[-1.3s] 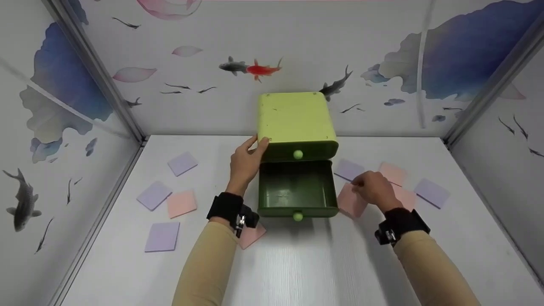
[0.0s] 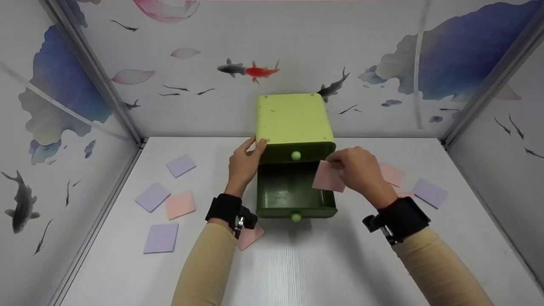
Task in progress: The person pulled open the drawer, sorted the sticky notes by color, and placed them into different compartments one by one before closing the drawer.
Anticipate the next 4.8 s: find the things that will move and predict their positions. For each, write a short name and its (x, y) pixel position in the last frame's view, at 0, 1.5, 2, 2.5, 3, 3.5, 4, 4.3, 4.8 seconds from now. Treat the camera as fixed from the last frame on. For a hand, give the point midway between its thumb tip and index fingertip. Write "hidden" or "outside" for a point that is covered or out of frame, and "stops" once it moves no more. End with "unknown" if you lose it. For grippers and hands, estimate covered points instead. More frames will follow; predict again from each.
pink sticky note pad: (329, 177) (309, 196) stops
left hand: (265, 139) (265, 138) (265, 139) (265, 138) (265, 139) (265, 138) (251, 159) (249, 199) (250, 223)
right hand: (335, 164) (310, 189) (312, 189) (310, 189) (316, 180) (325, 178) (333, 171) (336, 168) (337, 161)

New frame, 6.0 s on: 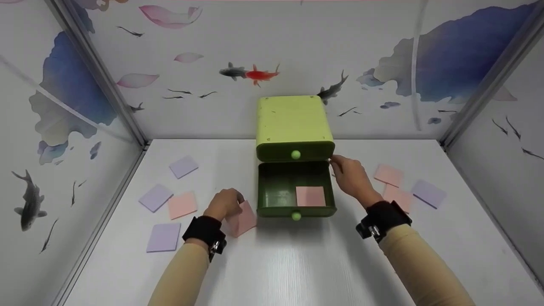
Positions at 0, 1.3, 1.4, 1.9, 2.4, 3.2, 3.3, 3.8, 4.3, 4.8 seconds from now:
pink sticky note pad: (241, 219) (265, 181) (271, 181) (282, 190) (283, 195) stops
left hand: (246, 207) (271, 171) (277, 171) (292, 177) (290, 185) (290, 185) (290, 182) (275, 176) (259, 171) (261, 157)
right hand: (332, 161) (333, 161) (333, 161) (333, 160) (332, 161) (332, 162) (332, 162) (332, 163) (337, 168) (363, 185)

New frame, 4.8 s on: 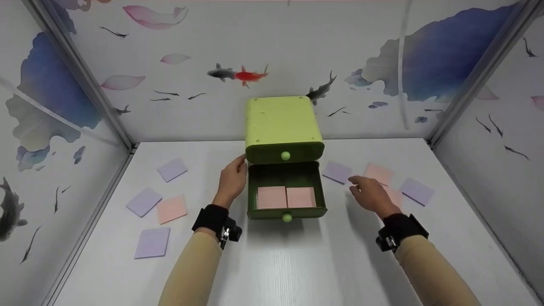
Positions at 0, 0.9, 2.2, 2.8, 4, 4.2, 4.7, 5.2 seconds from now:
pink sticky note pad: (390, 198) (385, 197) (377, 201) (374, 208) (338, 176) (328, 174) (303, 182) (301, 192)
right hand: (353, 184) (378, 202) (377, 206) (375, 197) (340, 163) (329, 164) (300, 173) (296, 182)

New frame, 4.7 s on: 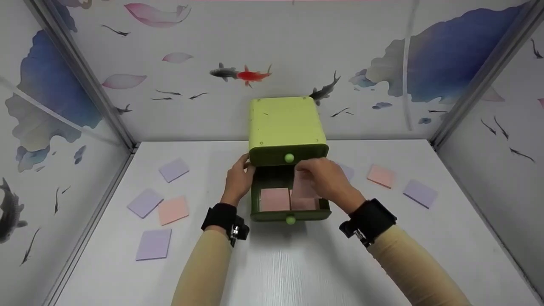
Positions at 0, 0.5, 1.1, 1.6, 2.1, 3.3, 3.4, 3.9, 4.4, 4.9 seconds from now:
pink sticky note pad: (307, 184) (305, 194) (304, 198) stops
right hand: (304, 175) (300, 184) (298, 190) (298, 191) (299, 191) (351, 175) (357, 178) (374, 186) stops

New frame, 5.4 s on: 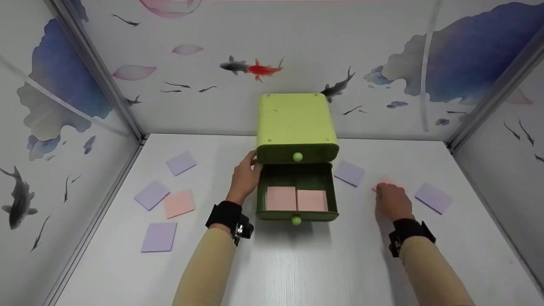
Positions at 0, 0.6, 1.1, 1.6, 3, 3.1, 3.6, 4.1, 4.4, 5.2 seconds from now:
pink sticky note pad: (388, 189) (383, 193) (383, 198) (381, 203) (358, 181) (355, 182) (331, 182) (291, 186) (281, 193) (281, 197)
right hand: (380, 192) (378, 193) (384, 200) (387, 196) (362, 167) (359, 167) (331, 169) (290, 179) (279, 184) (278, 191)

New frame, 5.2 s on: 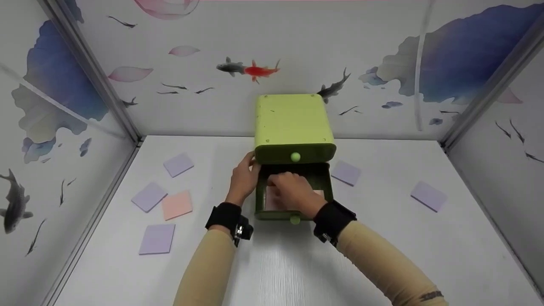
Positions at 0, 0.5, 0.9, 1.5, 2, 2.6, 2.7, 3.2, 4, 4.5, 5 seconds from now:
left hand: (265, 156) (264, 156) (265, 155) (264, 156) (265, 156) (264, 155) (264, 156) (265, 157) (239, 174) (194, 193) (193, 201)
right hand: (276, 191) (278, 193) (279, 192) (295, 183) (334, 174) (325, 156) stops

